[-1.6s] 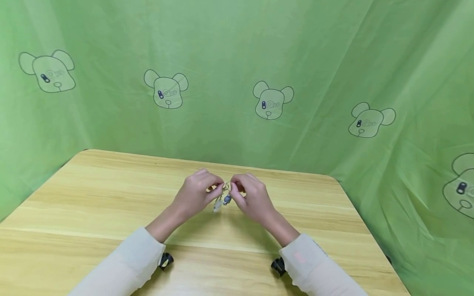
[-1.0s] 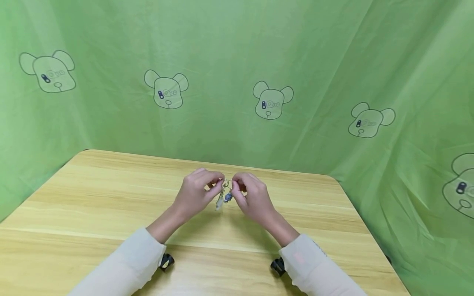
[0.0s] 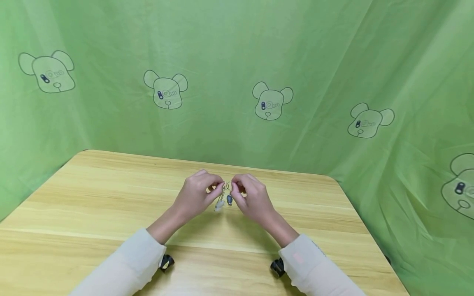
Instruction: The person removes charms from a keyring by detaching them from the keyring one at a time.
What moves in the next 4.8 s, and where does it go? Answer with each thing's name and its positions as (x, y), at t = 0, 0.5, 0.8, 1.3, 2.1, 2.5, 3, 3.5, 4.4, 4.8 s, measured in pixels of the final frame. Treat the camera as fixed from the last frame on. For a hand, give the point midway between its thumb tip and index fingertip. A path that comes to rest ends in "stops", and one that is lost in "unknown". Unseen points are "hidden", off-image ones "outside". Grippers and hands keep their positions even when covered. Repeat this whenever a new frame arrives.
blue charm keychain: (230, 199) (229, 201) (230, 200) (229, 199) (230, 200) (230, 201) (230, 201) (236, 201) (241, 211) (241, 211)
right hand: (245, 184) (246, 185) (246, 184) (245, 184) (246, 184) (246, 186) (247, 186) (253, 186) (258, 197) (262, 197)

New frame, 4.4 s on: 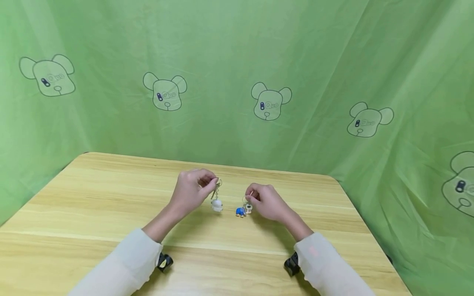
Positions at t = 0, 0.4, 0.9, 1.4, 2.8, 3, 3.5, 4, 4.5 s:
right hand: (257, 197) (262, 198) (263, 197) (255, 193) (230, 191) (231, 192) (234, 192) (237, 189) (242, 190)

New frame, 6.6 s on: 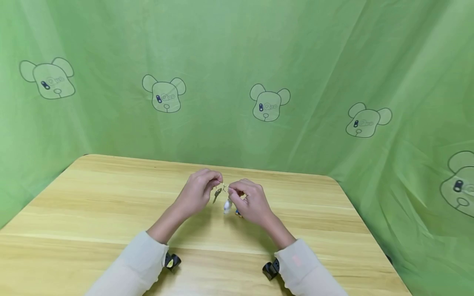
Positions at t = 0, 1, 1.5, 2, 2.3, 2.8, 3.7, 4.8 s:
gold keyring with key: (220, 191) (221, 190) (226, 185) (228, 184) (228, 184) (227, 188) (225, 188) (227, 184)

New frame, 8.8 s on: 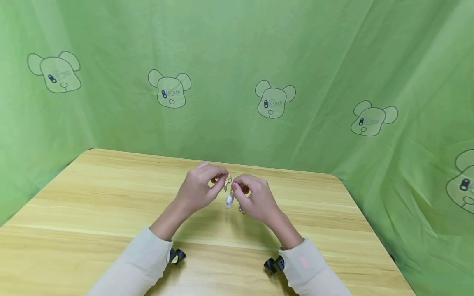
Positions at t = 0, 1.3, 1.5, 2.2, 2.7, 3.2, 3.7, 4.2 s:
white astronaut charm keychain: (230, 200) (229, 201) (230, 201) (230, 203) (238, 204) (243, 204) stops
gold keyring with key: (227, 182) (228, 183) (228, 182) (226, 180) (223, 187) (219, 193) stops
left hand: (238, 176) (238, 176) (238, 176) (236, 175) (234, 181) (230, 189) stops
right hand: (245, 185) (245, 186) (245, 186) (247, 189) (252, 191) (262, 193) stops

